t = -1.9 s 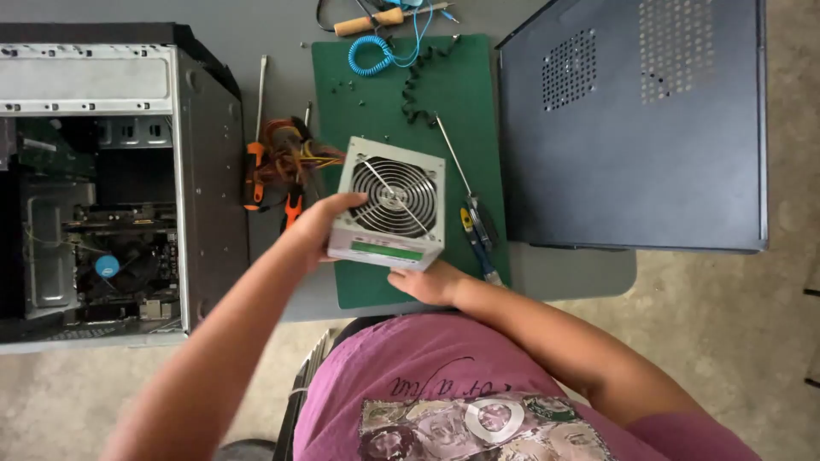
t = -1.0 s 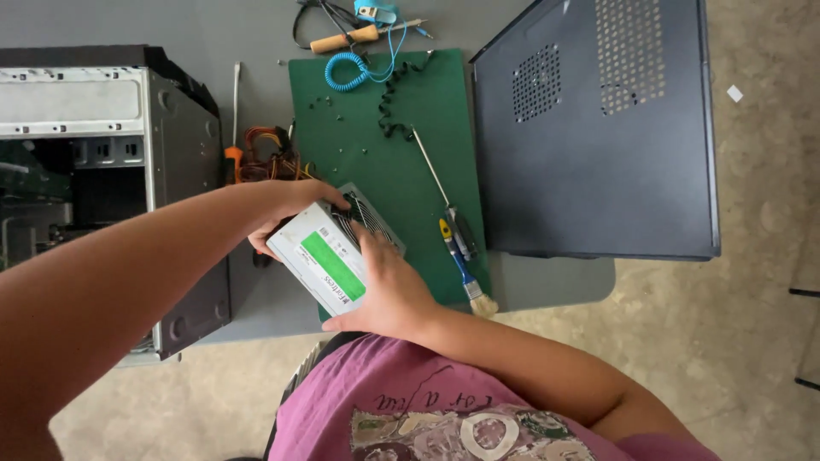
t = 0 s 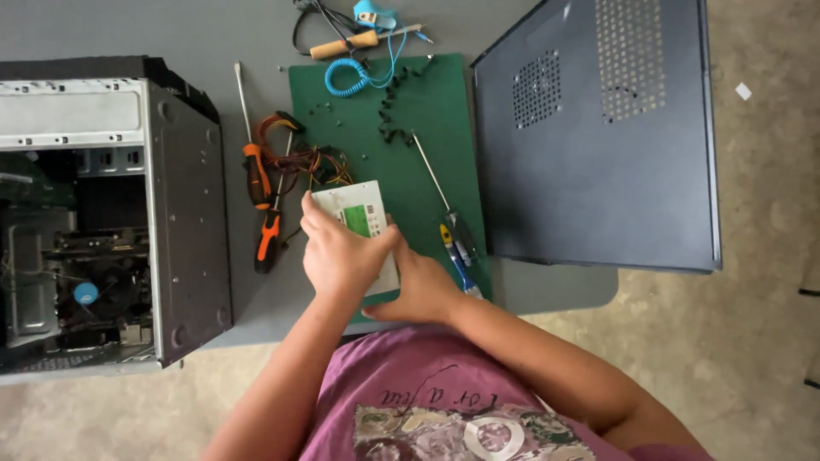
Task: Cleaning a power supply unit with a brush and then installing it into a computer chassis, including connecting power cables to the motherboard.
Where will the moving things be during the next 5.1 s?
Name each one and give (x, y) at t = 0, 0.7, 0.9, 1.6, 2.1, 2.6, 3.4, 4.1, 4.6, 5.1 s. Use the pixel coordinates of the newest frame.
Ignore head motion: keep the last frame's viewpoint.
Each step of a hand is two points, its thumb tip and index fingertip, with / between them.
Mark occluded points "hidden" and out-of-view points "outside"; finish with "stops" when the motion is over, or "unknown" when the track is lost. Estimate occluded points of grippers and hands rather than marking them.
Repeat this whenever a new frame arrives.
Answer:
silver power supply unit with cables: (359, 236) (331, 244) (322, 246) (313, 259) (307, 256) (307, 254) (315, 255) (316, 254) (312, 278) (313, 289)
blue and yellow paintbrush: (461, 266) (461, 266) (457, 266) (337, 238) (335, 210) (328, 220) (356, 259) (348, 263) (421, 202) (351, 207)
left hand: (392, 232)/(307, 193) (352, 247)/(282, 197) (330, 243)/(263, 199) (308, 249)/(250, 215) (302, 250)/(247, 213) (300, 248)/(245, 212) (309, 248)/(249, 214) (312, 246)/(248, 211) (321, 302)/(257, 229) (332, 326)/(274, 248)
right hand: (364, 317)/(383, 236) (429, 270)/(425, 258) (451, 295)/(476, 289) (377, 237)/(373, 225) (388, 215)/(389, 206) (384, 224)/(386, 216) (382, 262)/(385, 254) (380, 262)/(383, 256) (430, 206)/(439, 197) (387, 218)/(387, 217)

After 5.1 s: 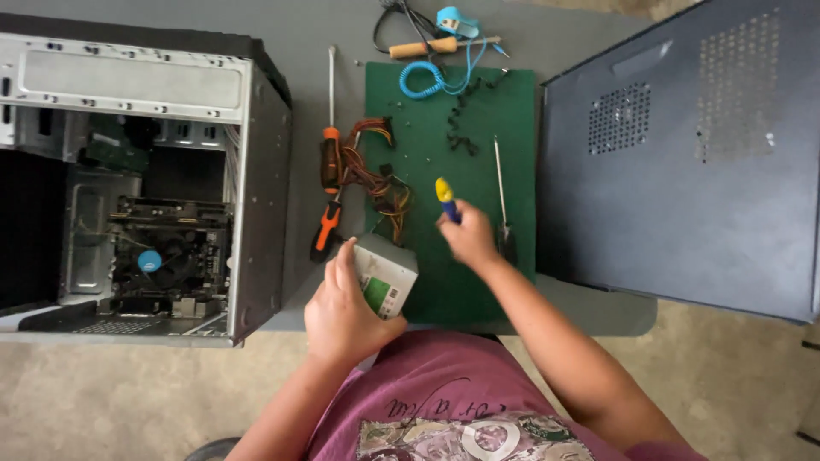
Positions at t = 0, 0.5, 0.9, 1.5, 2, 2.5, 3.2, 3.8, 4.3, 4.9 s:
silver power supply unit with cables: (381, 284) (376, 299) (373, 297) (406, 274) (410, 273) stops
blue and yellow paintbrush: (452, 211) (388, 165) (436, 156) (544, 183) (483, 242) (471, 265) (468, 267) (480, 249) (485, 226) (461, 213)
left hand: (393, 322)/(349, 240) (386, 355)/(334, 259) (381, 359)/(334, 261) (411, 320)/(384, 230) (418, 315)/(396, 224) stops
right hand: (442, 222)/(442, 221) (356, 177)/(381, 183) (413, 178)/(410, 173) (541, 160)/(523, 180) (465, 234)/(468, 237) (450, 263)/(449, 255) (447, 260)/(446, 253) (462, 244)/(464, 242) (465, 223)/(465, 229) (445, 209)/(444, 215)

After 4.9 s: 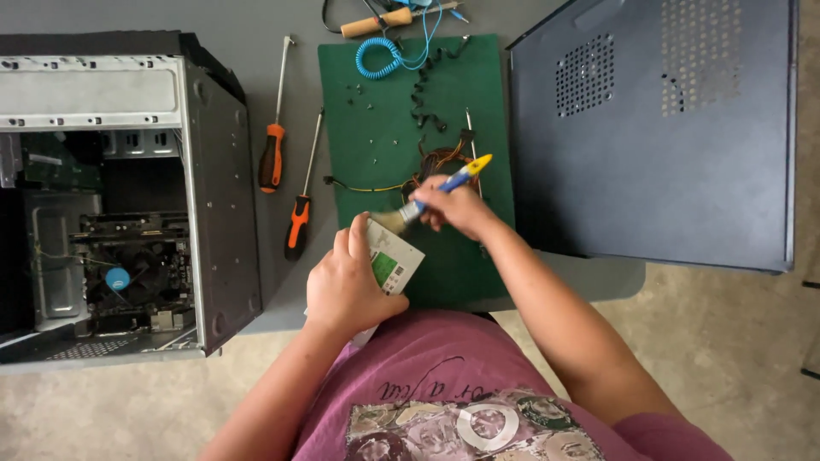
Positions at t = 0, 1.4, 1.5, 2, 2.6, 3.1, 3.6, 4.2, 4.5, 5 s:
silver power supply unit with cables: (386, 264) (367, 260) (372, 258) (369, 260) (371, 259) (372, 259) (376, 259) stops
blue and yellow paintbrush: (433, 193) (476, 208) (477, 203) (478, 238) (464, 242) (464, 246) (463, 246) (459, 282) (485, 241) (500, 242)
left hand: (397, 305)/(363, 214) (382, 270)/(326, 200) (375, 255)/(318, 197) (366, 249)/(305, 201) (369, 249)/(305, 203) (373, 252)/(310, 205) (383, 252)/(315, 206) stops
right hand: (416, 192)/(416, 198) (458, 201)/(452, 199) (469, 198)/(454, 187) (459, 234)/(451, 237) (443, 238)/(430, 232) (439, 244)/(428, 237) (447, 242)/(431, 232) (445, 279)/(426, 272) (472, 236)/(457, 228) (483, 235)/(477, 240)

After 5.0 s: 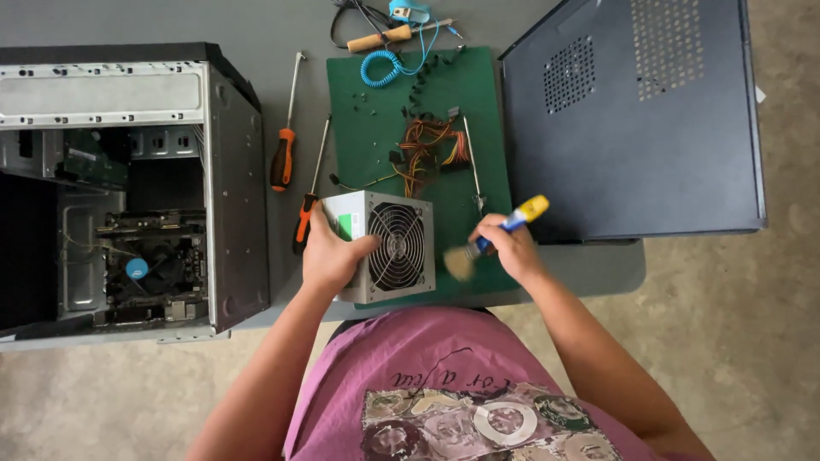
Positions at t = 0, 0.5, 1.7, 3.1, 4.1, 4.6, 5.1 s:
silver power supply unit with cables: (379, 246) (368, 249) (391, 257) (406, 263) (400, 262) (404, 257) (397, 262)
blue and yellow paintbrush: (496, 234) (439, 268) (472, 208) (443, 183) (473, 197) (416, 195) (442, 170)
left hand: (382, 238)/(320, 201) (356, 237)/(314, 205) (403, 295)/(357, 221) (411, 305)/(380, 227) (411, 294)/(390, 216) (438, 300)/(404, 206) (438, 270)/(425, 223)
right hand: (479, 228)/(474, 233) (416, 269)/(434, 280) (440, 224)/(449, 212) (429, 202)/(430, 195) (455, 216)/(452, 205) (411, 212)/(418, 211) (427, 177)/(432, 151)

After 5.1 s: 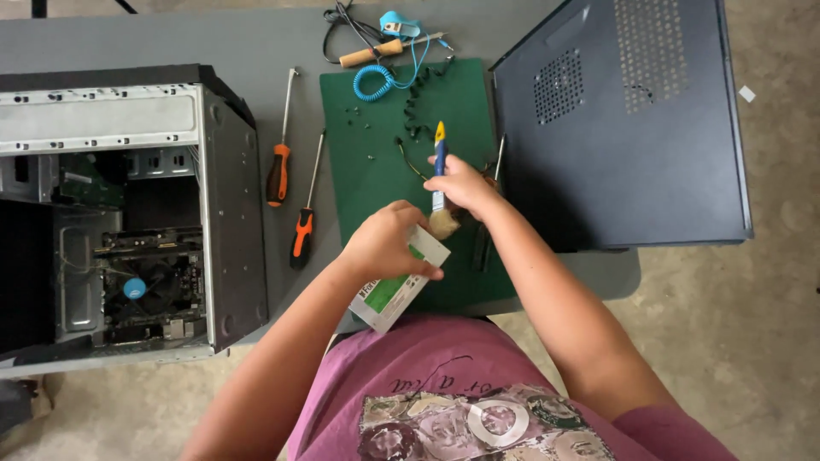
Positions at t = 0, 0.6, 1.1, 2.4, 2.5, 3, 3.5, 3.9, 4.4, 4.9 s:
silver power supply unit with cables: (397, 273) (420, 242) (415, 241) (415, 241) (415, 241) (422, 237) (426, 218) stops
blue and yellow paintbrush: (439, 179) (509, 164) (469, 198) (488, 246) (506, 243) (541, 258) (487, 302) (466, 309) (465, 306) (472, 312)
left hand: (438, 280)/(424, 233) (432, 204)/(419, 188) (349, 202)/(349, 190) (355, 275)/(390, 221) (369, 269)/(426, 237) (378, 271)/(459, 258) (390, 234)/(461, 219) (392, 219)/(459, 199) stops
right hand: (424, 186)/(429, 161) (481, 161)/(490, 161) (436, 202)/(446, 201) (464, 251)/(465, 237) (483, 244)/(487, 231) (513, 255)/(523, 246) (477, 299)/(482, 297) (452, 307)/(454, 296) (449, 306)/(454, 299) (457, 306)/(461, 303)

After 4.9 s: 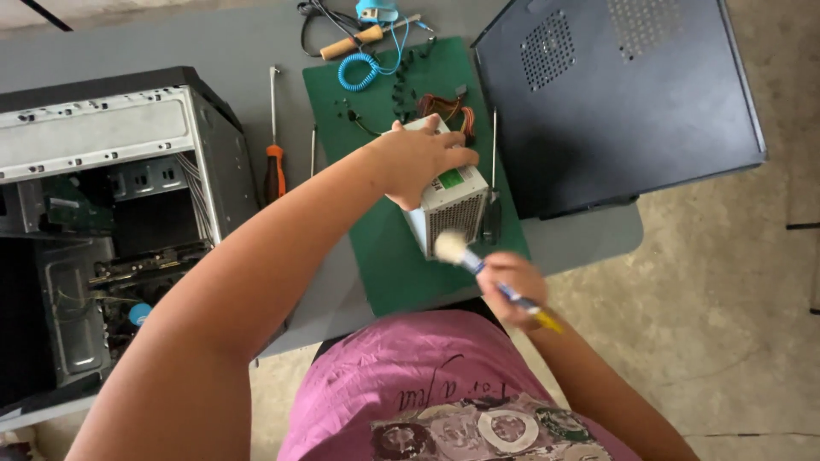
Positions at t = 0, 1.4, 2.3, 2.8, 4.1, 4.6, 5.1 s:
silver power supply unit with cables: (439, 187) (439, 186) (413, 195) (404, 217) outside outside outside
blue and yellow paintbrush: (496, 282) (516, 277) (494, 211) stops
left hand: (408, 195)/(474, 163) (407, 197)/(472, 161) (372, 223)/(440, 172) (378, 242)/(425, 210) outside outside outside
right hand: (480, 278)/(484, 274) (500, 267)/(505, 268) (457, 194)/(424, 224) (448, 224)/(422, 238) outside outside (42, 370)/(33, 311)

